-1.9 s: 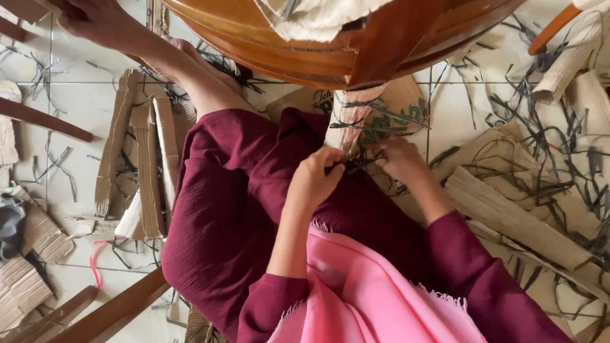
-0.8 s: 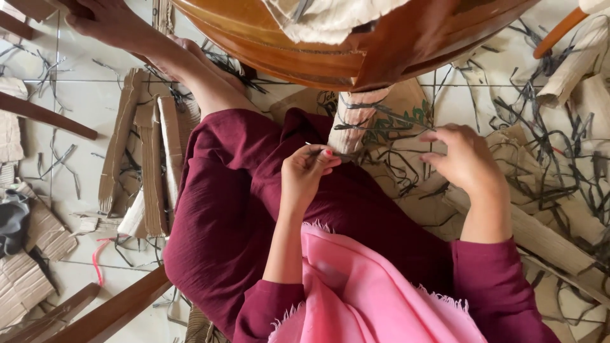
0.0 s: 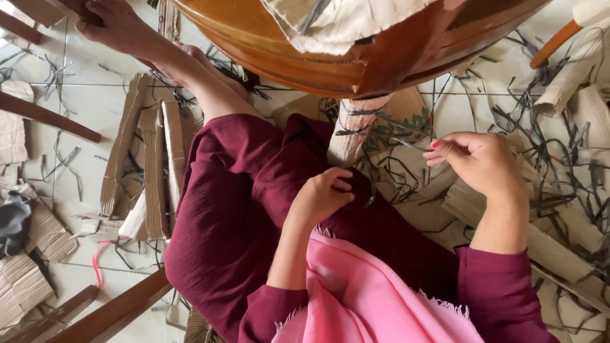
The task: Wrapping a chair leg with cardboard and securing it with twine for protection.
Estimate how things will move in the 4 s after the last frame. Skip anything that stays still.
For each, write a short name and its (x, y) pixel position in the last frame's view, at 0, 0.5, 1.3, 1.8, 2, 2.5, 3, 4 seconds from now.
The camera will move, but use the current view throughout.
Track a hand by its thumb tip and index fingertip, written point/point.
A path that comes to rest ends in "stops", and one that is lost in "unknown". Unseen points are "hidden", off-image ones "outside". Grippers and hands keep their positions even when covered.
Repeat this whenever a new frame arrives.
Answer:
black twine piece: (412, 146) (366, 134) (355, 138) (357, 158) (357, 150) (350, 159) (345, 158) (353, 158)
wooden chair: (351, 46) (351, 46) (359, 55) (364, 58) stops
left hand: (351, 198)/(352, 176) (320, 144)/(321, 123) (322, 140)/(321, 147) (346, 164)/(356, 157) (345, 163)/(352, 160) (339, 164)/(350, 162) (340, 172)/(350, 173) (339, 160)/(342, 175)
right hand: (433, 146)/(431, 152) (391, 134)/(389, 127) (375, 136)/(373, 136) (356, 172)/(356, 172) (347, 173)/(340, 167) (350, 165)/(348, 158) (354, 168)/(348, 164) (376, 148)/(368, 160)

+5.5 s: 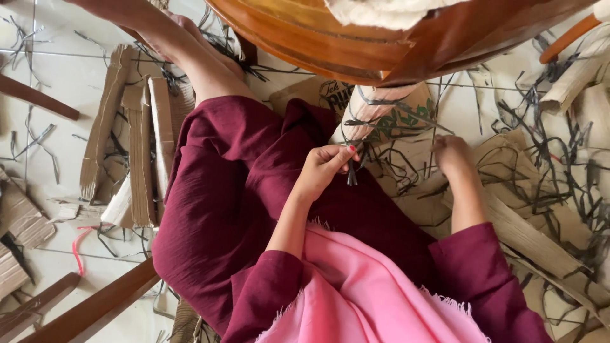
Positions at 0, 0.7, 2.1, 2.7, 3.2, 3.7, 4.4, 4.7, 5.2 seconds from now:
black twine piece: (355, 157) (351, 144) (363, 138) (365, 138) (355, 146) stops
left hand: (353, 146)/(358, 154) (351, 156)/(355, 149) (348, 149)/(353, 148) (358, 145)/(362, 144) (344, 142)/(347, 138) (350, 160)/(346, 164) (353, 149)/(336, 147) (349, 151)/(330, 141) (349, 151)/(331, 136)
right hand: (437, 137)/(435, 148) (348, 152)/(357, 142) (377, 130)/(379, 140) (359, 151)/(357, 146) (364, 144)/(361, 139) (364, 136)/(363, 151) (359, 147)/(358, 145) stops

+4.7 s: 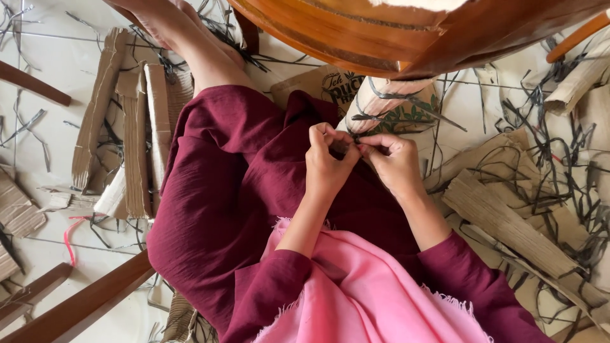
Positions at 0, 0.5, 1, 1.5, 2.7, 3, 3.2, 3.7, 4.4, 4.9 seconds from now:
black twine piece: (356, 138) (358, 140) (356, 139) (359, 143) (365, 136) (362, 137) (362, 138) (372, 139) (371, 131) (366, 140)
left hand: (352, 146)/(333, 135) (352, 147)/(335, 130) (350, 140)/(342, 128) (320, 138)/(320, 133) (357, 140)/(362, 147) (345, 143)/(347, 151) (342, 142)/(340, 149) (362, 154)/(362, 157) (371, 142)/(371, 145) (355, 135)/(356, 131)
right hand: (361, 145)/(359, 139) (361, 145)/(359, 140) (356, 146)/(359, 137) (378, 139)/(377, 129) (385, 127)/(385, 129) (386, 127)/(385, 129) (385, 129)/(384, 134) (385, 134)/(383, 135) (390, 141)/(366, 139) (373, 137)/(367, 138)

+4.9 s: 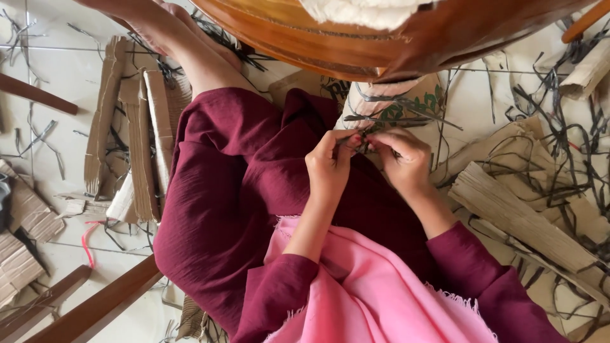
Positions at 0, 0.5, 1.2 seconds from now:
left hand: (354, 135)/(354, 131) (357, 158)/(360, 145) (364, 145)/(335, 129)

